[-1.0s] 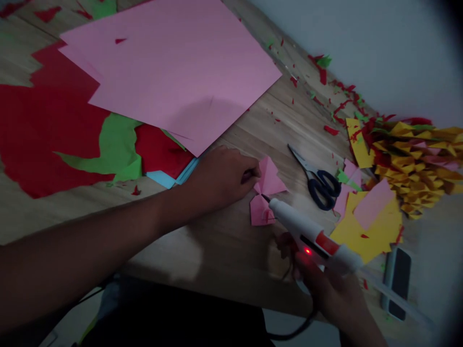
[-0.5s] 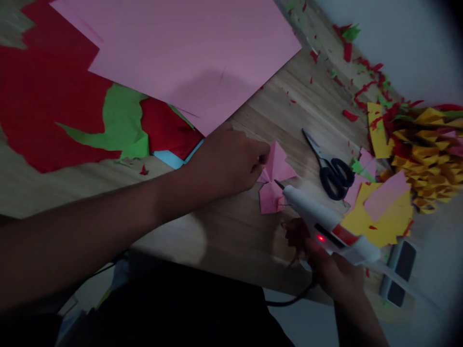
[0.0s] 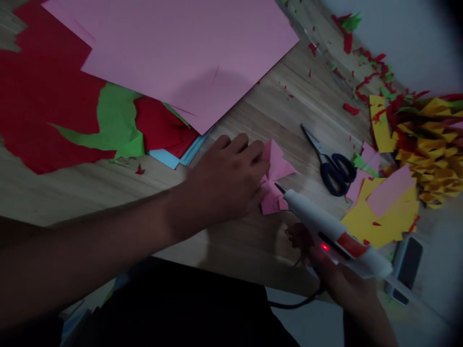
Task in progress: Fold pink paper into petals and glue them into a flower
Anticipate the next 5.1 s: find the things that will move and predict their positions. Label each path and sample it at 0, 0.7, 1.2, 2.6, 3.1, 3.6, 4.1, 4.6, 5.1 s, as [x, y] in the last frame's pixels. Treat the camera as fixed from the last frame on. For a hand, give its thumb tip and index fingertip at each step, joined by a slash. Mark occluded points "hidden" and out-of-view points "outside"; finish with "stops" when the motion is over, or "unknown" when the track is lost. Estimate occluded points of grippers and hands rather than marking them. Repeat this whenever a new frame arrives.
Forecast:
white hot glue gun: [338, 232] [352, 245] [332, 223] [343, 223] [333, 220] stops
left hand: [266, 186]/[261, 172] [272, 207]/[277, 176] [267, 193]/[270, 176] [263, 186]/[269, 175] stops

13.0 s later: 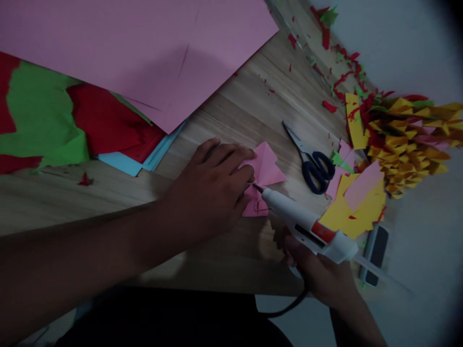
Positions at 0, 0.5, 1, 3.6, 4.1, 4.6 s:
folded pink paper flower: [259, 180] [260, 180] [260, 180] [259, 190] stops
right hand: [285, 239]/[287, 247] [286, 238]/[288, 245] [289, 239]/[282, 244] [113, 283]/[77, 276] [113, 277]/[81, 265] [84, 331]/[100, 283]

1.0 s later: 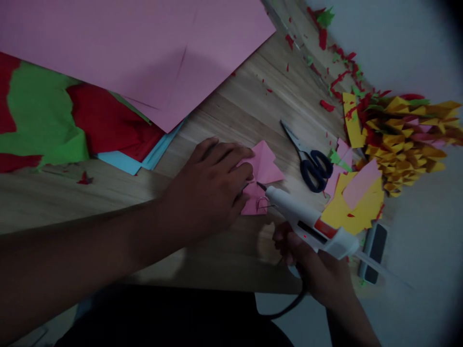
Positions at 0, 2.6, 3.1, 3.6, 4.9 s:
folded pink paper flower: [258, 178] [258, 188] [258, 188] [258, 188] [259, 159]
right hand: [288, 236]/[281, 242] [113, 280]/[76, 273] [113, 274]/[81, 262] [84, 326]/[100, 279] [294, 138]/[286, 147]

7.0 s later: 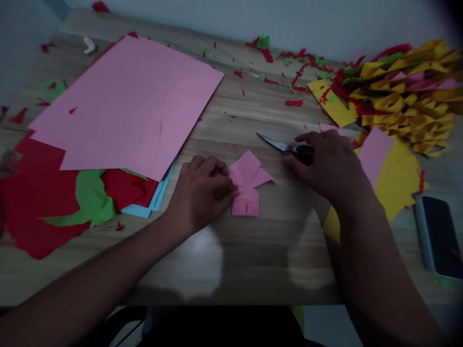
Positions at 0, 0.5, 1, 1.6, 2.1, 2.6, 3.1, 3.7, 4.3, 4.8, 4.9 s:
dark-handled scissors: [297, 150] [295, 162] [303, 195] [289, 212] [288, 212] [289, 210] [290, 211] [287, 210] [286, 211] [287, 210] [290, 209]
left hand: [235, 191]/[232, 191] [235, 191]/[233, 190] [234, 188]/[233, 192] [232, 186]/[234, 192] [232, 185]/[233, 193] [233, 187]/[236, 191] [236, 186]/[240, 187] [236, 185]/[240, 186] [238, 189]/[241, 182] stops
right hand: [288, 156]/[296, 140] [294, 169]/[292, 147] [302, 207]/[303, 185] [292, 226]/[286, 205] [290, 228]/[284, 207] [291, 224]/[287, 203] [293, 225]/[288, 202] [292, 226]/[286, 203] [289, 227]/[286, 205] [290, 225]/[285, 202] [293, 224]/[287, 199]

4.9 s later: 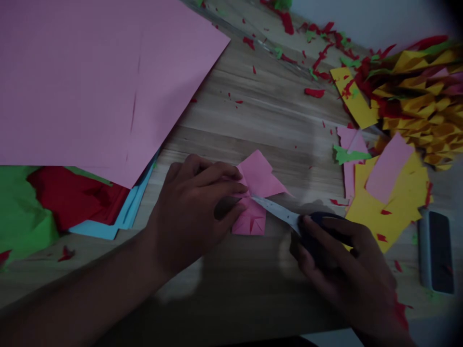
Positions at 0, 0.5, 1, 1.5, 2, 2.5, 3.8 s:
dark-handled scissors: [302, 227] [297, 227] [297, 226] [341, 246] [361, 282] [325, 174] [334, 150]
right hand: [303, 244]/[303, 217] [300, 245]/[297, 222] [300, 243]/[298, 221] [380, 274]/[335, 245] outside/[343, 274] [329, 189]/[341, 162] [264, 199]/[260, 200]

